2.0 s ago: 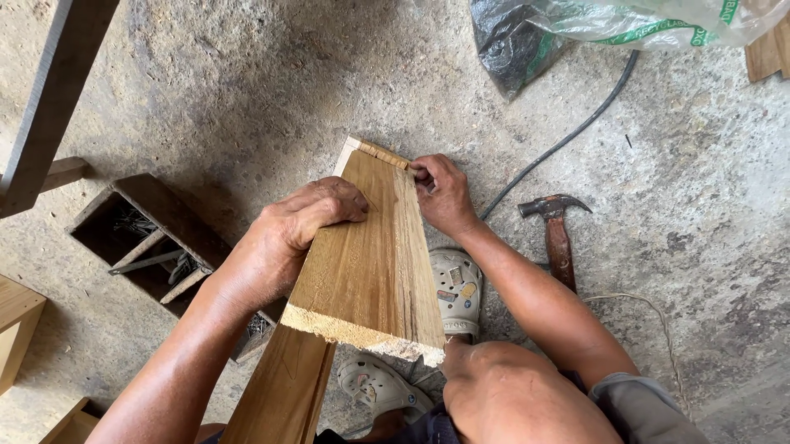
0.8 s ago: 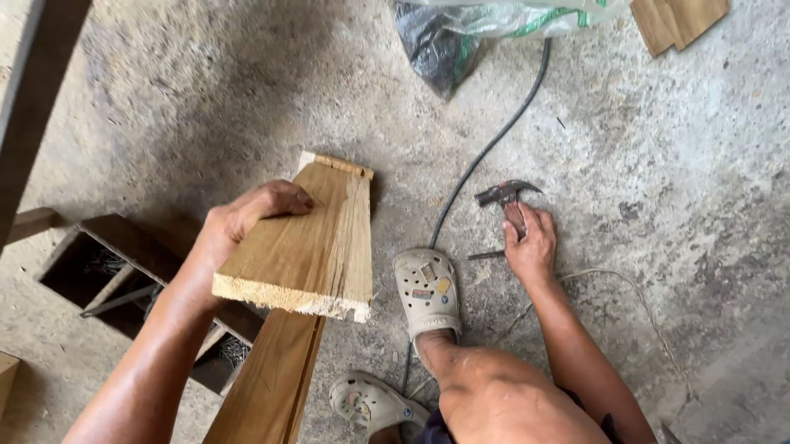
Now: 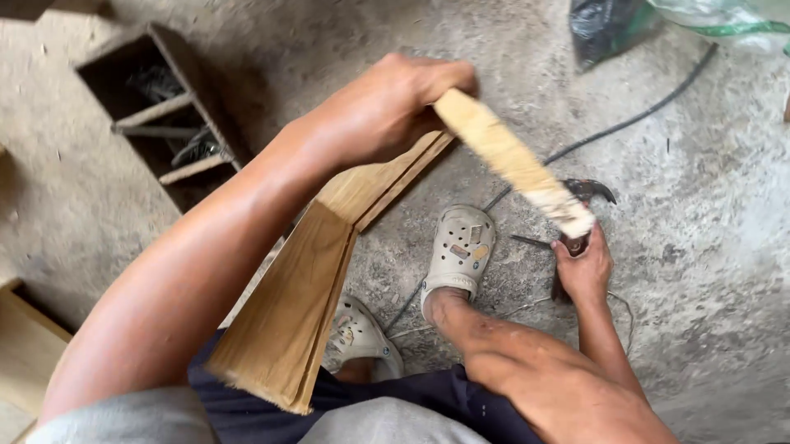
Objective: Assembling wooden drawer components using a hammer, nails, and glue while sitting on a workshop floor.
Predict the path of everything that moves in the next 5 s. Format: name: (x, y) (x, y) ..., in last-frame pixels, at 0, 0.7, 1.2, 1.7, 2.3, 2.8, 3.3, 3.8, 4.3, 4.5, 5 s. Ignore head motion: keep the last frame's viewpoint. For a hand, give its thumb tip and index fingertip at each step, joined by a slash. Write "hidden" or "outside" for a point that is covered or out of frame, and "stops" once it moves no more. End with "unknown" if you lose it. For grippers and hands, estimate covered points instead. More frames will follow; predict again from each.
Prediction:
claw hammer with wooden handle: (576, 239) (611, 200) (615, 349) (574, 431) (579, 208) (561, 195) (583, 203) outside (565, 354) hidden outside
two-tone wooden drawer side board: (509, 160) (508, 136) (492, 135) (489, 116) (438, 190) (437, 172) (456, 171) (489, 147) (482, 134) (478, 116) (486, 142)
left hand: (466, 111)/(468, 99) (463, 110)/(458, 93) (451, 113)/(468, 99) (450, 112)/(482, 99) (423, 191)/(446, 155) (425, 174)/(441, 155) (437, 158)/(446, 137) (448, 145)/(481, 115) (443, 127)/(476, 106) (441, 124)/(473, 97) (443, 126)/(474, 100)
right hand: (556, 241)/(592, 218) (599, 208)/(637, 190) (687, 266)/(712, 214) (622, 287)/(697, 238) (542, 239)/(568, 197) (537, 233)/(558, 199) (558, 229)/(583, 199) (725, 273)/outside (690, 261)/(735, 171) (678, 284)/(745, 237) (710, 306)/(681, 234)

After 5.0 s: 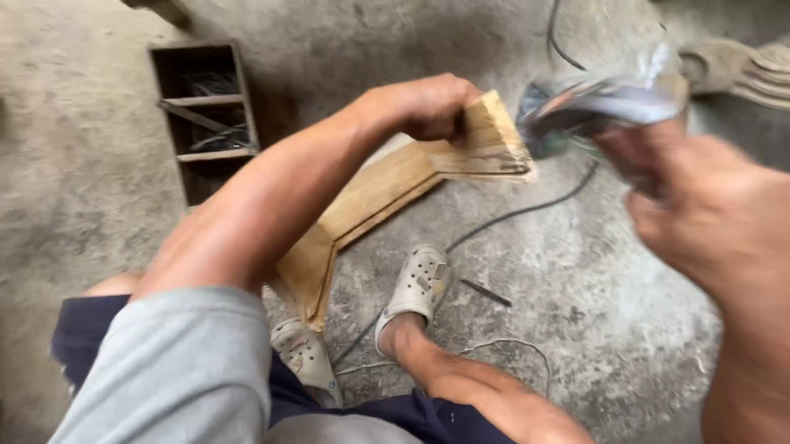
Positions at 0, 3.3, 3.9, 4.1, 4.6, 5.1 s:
claw hammer with wooden handle: (617, 133) (471, 268) stops
two-tone wooden drawer side board: (485, 142) (434, 108) (472, 103) (476, 118) (513, 143) (507, 141)
carved drawer front with attached side panel: (331, 228) (331, 228) (325, 184) (330, 184) (329, 148) (346, 83)
left hand: (460, 125)/(484, 113) (286, 132)/(278, 129) (354, 165)/(348, 146) (357, 168)/(347, 146) (353, 130)/(357, 109) (369, 13)/(345, 12)
right hand: (632, 171)/(632, 94) (492, 107)/(520, 43) (512, 109)/(529, 72) (516, 144)/(539, 102) (565, 202)/(586, 186) (525, 213)/(530, 208)

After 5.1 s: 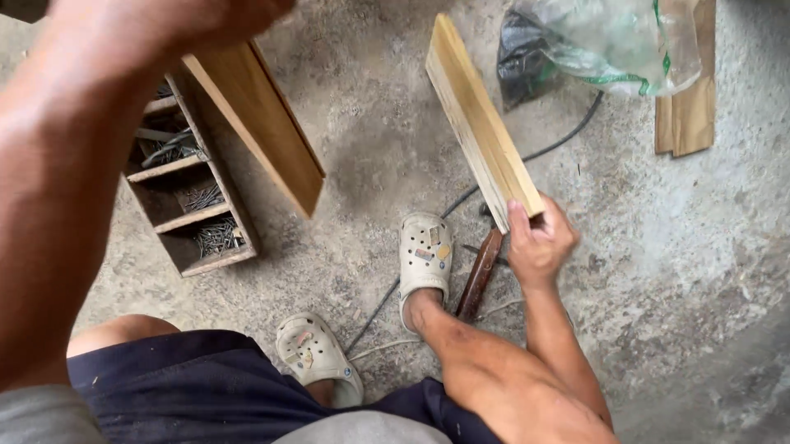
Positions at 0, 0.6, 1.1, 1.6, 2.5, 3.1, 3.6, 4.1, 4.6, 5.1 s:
two-tone wooden drawer side board: (481, 123) (556, 115) (584, 141) (621, 162) (586, 180) (573, 189) (556, 193) (398, 91) (475, 196) (467, 182)
carved drawer front with attached side panel: (257, 123) (301, 169) (319, 156) (315, 113) (309, 41) (369, 143) (365, 97) stops
left hand: (289, 19)/(264, 24) (300, 109)/(300, 60) (353, 112)/(364, 72) unknown
right hand: (517, 201)/(523, 194) (634, 209)/(637, 193) (639, 215)/(637, 197) (656, 233)/(656, 215) (636, 251)/(632, 230) (640, 258)/(637, 237) (645, 243)/(642, 206) (475, 114)/(488, 72) (437, 164)/(432, 144) (433, 164)/(428, 142)

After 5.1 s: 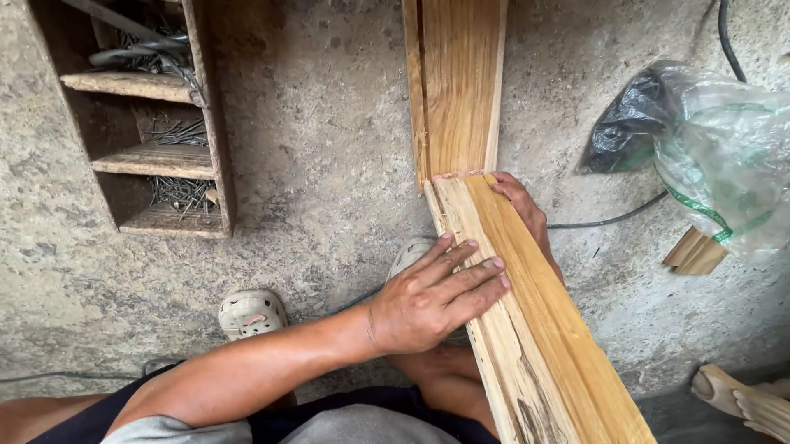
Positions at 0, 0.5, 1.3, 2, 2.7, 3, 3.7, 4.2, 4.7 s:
claw hammer with wooden handle: hidden hidden hidden (483, 308) (572, 367) outside outside outside outside
two-tone wooden drawer side board: (525, 314) (525, 309) (532, 326) (568, 302) (580, 304) (591, 330) (581, 310) (566, 299) (554, 290)
left hand: (474, 308)/(504, 282) (476, 302)/(507, 277) (490, 313)/(540, 290) (518, 312)/(593, 281) (523, 291)/(596, 289) (514, 314)/(596, 326) (503, 294)/(580, 314) (494, 282)/(572, 300) (487, 277)/(565, 302)
right hand: (484, 212)/(496, 187) (482, 209)/(493, 184) (484, 216)/(493, 190) (512, 247)/(526, 237) (531, 352)/(565, 337) outside outside outside outside

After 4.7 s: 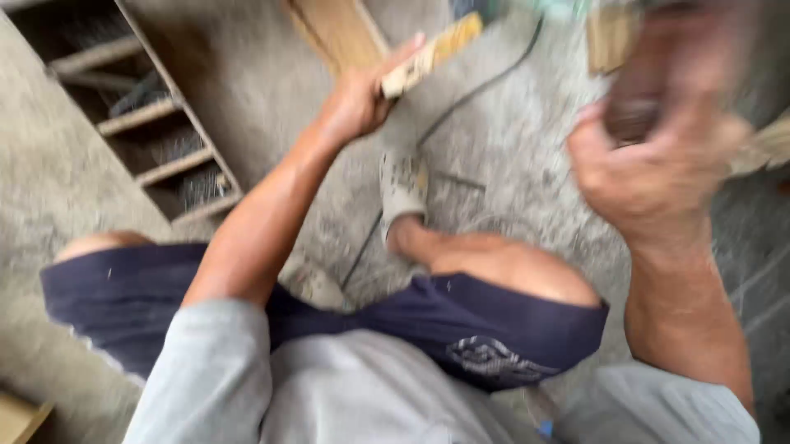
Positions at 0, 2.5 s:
claw hammer with wooden handle: (648, 74) (503, 132)
two-tone wooden drawer side board: (430, 57) (357, 118)
carved drawer front with attached side panel: (333, 35) outside
right hand: (570, 140)/(599, 81) (421, 67)/(377, 81)

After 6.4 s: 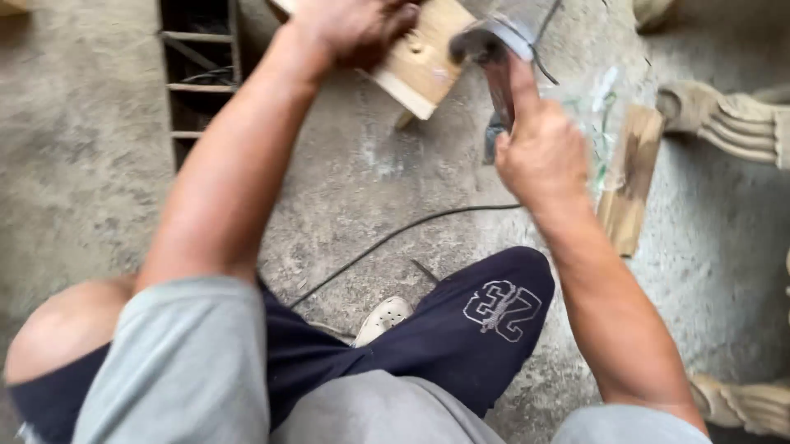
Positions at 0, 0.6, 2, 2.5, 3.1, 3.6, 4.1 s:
claw hammer with wooden handle: (499, 80) (497, 88) (523, 99) (523, 98) (524, 91) (697, 45) hidden
dark metal nail punch: (425, 271) (425, 271) (403, 61) (463, 15) (480, 15) (497, 2) (481, 11)
right hand: (522, 116)/(559, 35) (471, 116)/(513, 56) (512, 114)/(562, 43) (509, 112)/(567, 40) (508, 110)/(560, 36) (691, 78)/(713, 12) unknown

